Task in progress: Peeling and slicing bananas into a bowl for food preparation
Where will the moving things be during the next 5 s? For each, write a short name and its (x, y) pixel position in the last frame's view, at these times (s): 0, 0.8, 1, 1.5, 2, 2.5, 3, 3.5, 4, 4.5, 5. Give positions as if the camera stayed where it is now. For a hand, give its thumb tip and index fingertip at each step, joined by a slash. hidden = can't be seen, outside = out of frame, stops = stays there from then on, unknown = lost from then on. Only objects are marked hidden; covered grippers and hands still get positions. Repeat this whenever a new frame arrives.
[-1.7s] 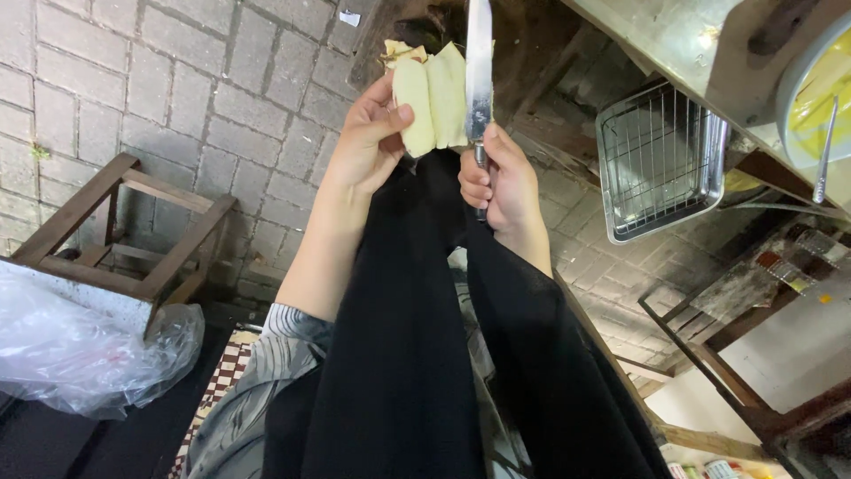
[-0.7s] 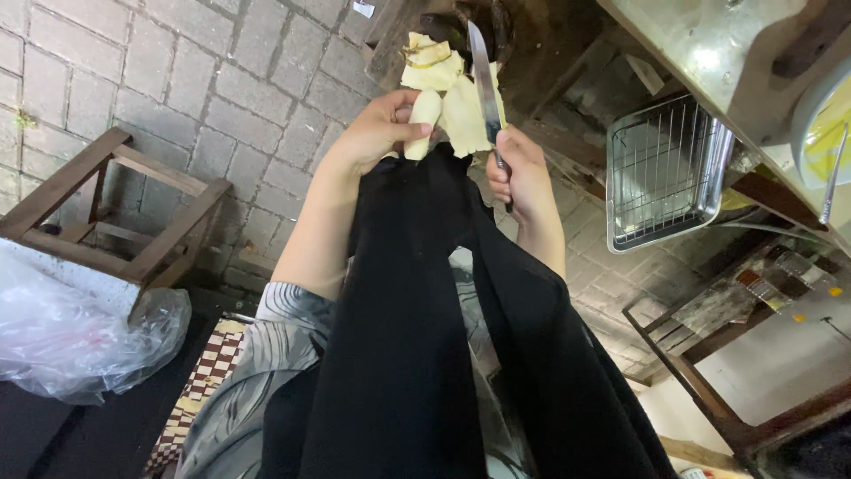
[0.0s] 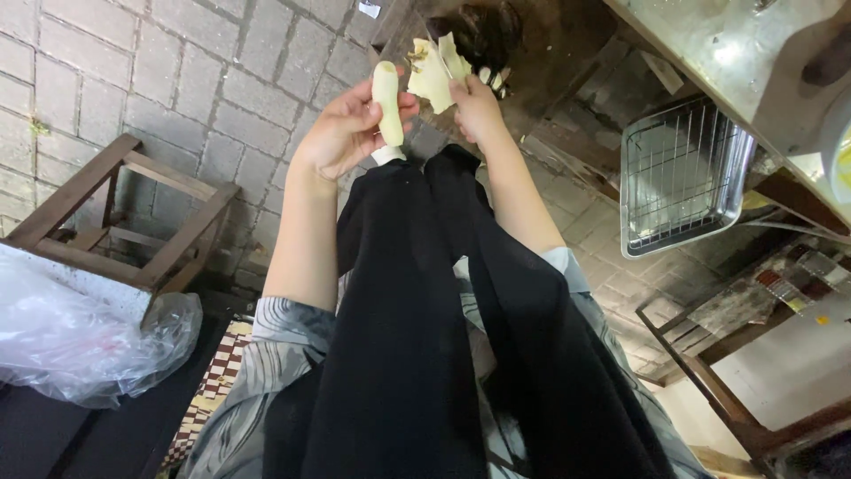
steel kitchen knife: (452, 80) (507, 89) (508, 104) (454, 145) (454, 150) (446, 152) (445, 160) (447, 156) (471, 150) (484, 131) (480, 101)
peeled banana: (387, 104) (427, 104) (442, 109) (466, 127) (463, 135) (454, 137) (456, 141) (455, 144) (462, 149) (456, 153) (422, 132)
left hand: (383, 109)/(400, 77) (425, 92)/(442, 71) (434, 83)/(465, 78) (450, 103)/(491, 106) (461, 124)/(484, 113) (441, 114)/(473, 112) (449, 126)/(471, 127) (455, 136)/(474, 125) (458, 127)/(480, 127) (463, 110)/(482, 141) (421, 99)/(452, 116)
right hand: (452, 80)/(460, 87) (511, 111)/(518, 78) (521, 145)/(528, 95) (466, 181)/(492, 132) (469, 185)/(488, 136) (469, 190)/(479, 135) (468, 193)/(477, 142) (471, 187)/(481, 142) (487, 183)/(488, 139) (506, 166)/(489, 133) (484, 100)/(466, 113)

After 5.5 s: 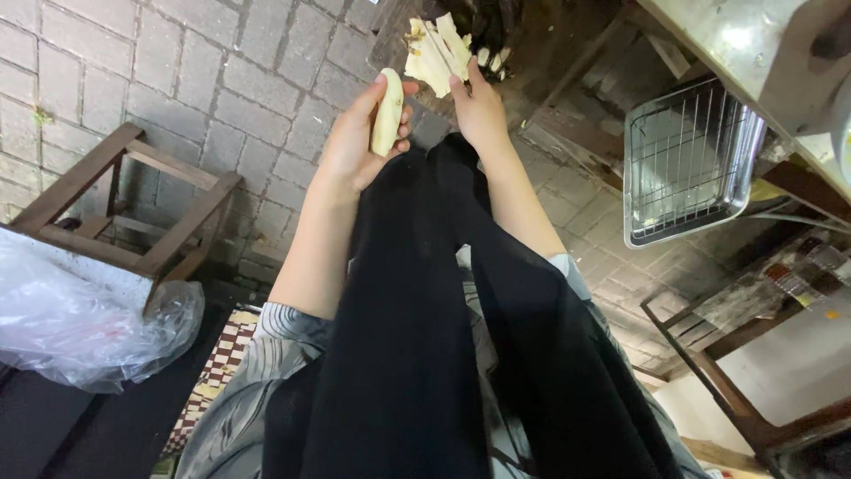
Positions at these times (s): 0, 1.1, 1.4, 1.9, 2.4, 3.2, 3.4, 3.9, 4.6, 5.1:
steel kitchen knife: (451, 76) (420, 127) (427, 127) (431, 127) (484, 92) (461, 74) (474, 66) (478, 182) (504, 184) (502, 174)
peeled banana: (388, 113) (422, 116) (432, 115) (438, 127) (445, 127) (402, 95) (408, 86) (449, 95) (474, 109) (480, 114)
left hand: (383, 79)/(417, 92) (419, 77)/(447, 85) (433, 76)/(460, 91) (437, 85)/(465, 100) (449, 83)/(467, 100) (377, 65)/(403, 62) (386, 54)/(403, 29) (439, 53)/(459, 27) (474, 67)/(487, 51) (473, 69)/(492, 56)
right hand: (453, 76)/(470, 56) (438, 151)/(451, 95) (451, 154)/(457, 103) (458, 151)/(457, 112) (494, 135)/(483, 107) (464, 70)/(457, 69) (480, 80)/(473, 62) (491, 200)/(514, 139) (519, 207)/(539, 146) (518, 194)/(542, 139)

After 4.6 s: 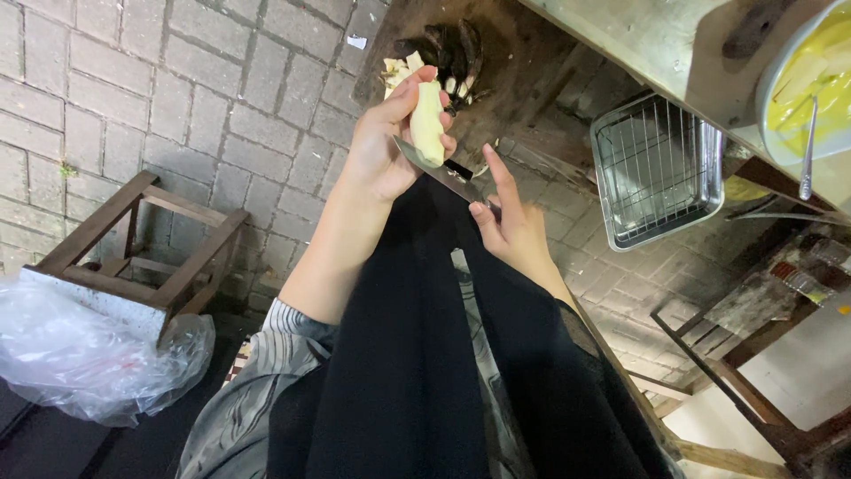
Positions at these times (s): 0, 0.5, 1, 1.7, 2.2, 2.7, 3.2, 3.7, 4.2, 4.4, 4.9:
steel kitchen knife: (461, 188) (460, 179) (459, 171) (450, 164) (448, 152) (451, 153) (454, 154) (463, 164) (449, 195) (446, 187) (480, 238)
peeled banana: (427, 124) (431, 127) (441, 137) (442, 137) (447, 131) (453, 132) (456, 135) (452, 142) (430, 139) (419, 131) (399, 118)
left hand: (422, 89)/(432, 75) (420, 91)/(435, 79) (426, 97)/(444, 90) (418, 108)/(436, 88) (415, 107)/(429, 82) (438, 116)/(433, 88) (441, 120)/(435, 91) (434, 115)/(443, 95) (401, 110)/(417, 89) (424, 115)/(422, 98) (415, 136)/(420, 105)
right hand: (475, 206)/(490, 152) (475, 196)/(492, 146) (473, 187)/(494, 138) (469, 178)/(491, 126) (469, 174)/(495, 125) (471, 174)/(498, 128) (470, 176)/(498, 130) (470, 188)/(509, 134) (457, 210)/(502, 149) (451, 218)/(472, 162) (490, 257)/(495, 207)

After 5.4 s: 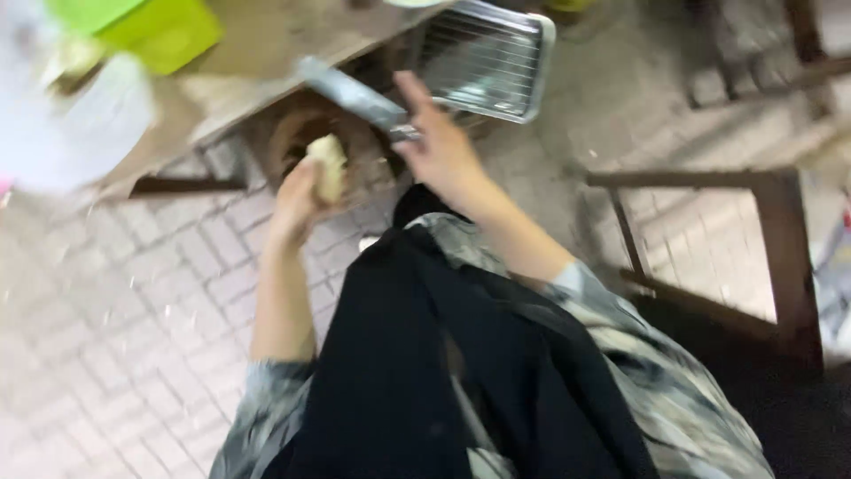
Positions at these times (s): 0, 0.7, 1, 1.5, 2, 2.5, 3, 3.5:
steel kitchen knife: (379, 113) (382, 110) (393, 84) (416, 44) outside outside outside outside
peeled banana: (327, 168) (340, 106) (345, 84) (363, 49) outside outside outside outside
left hand: (314, 161)/(328, 158) (319, 94)/(329, 90) (328, 75)/(337, 71) (346, 29)/(359, 27) outside outside (232, 41)/outside (222, 128)/(236, 73)
right hand: (396, 146)/(401, 78) (421, 118)/(413, 70) (429, 94)/(419, 55) (442, 52)/(431, 12) outside outside (414, 9)/outside (319, 26)/outside

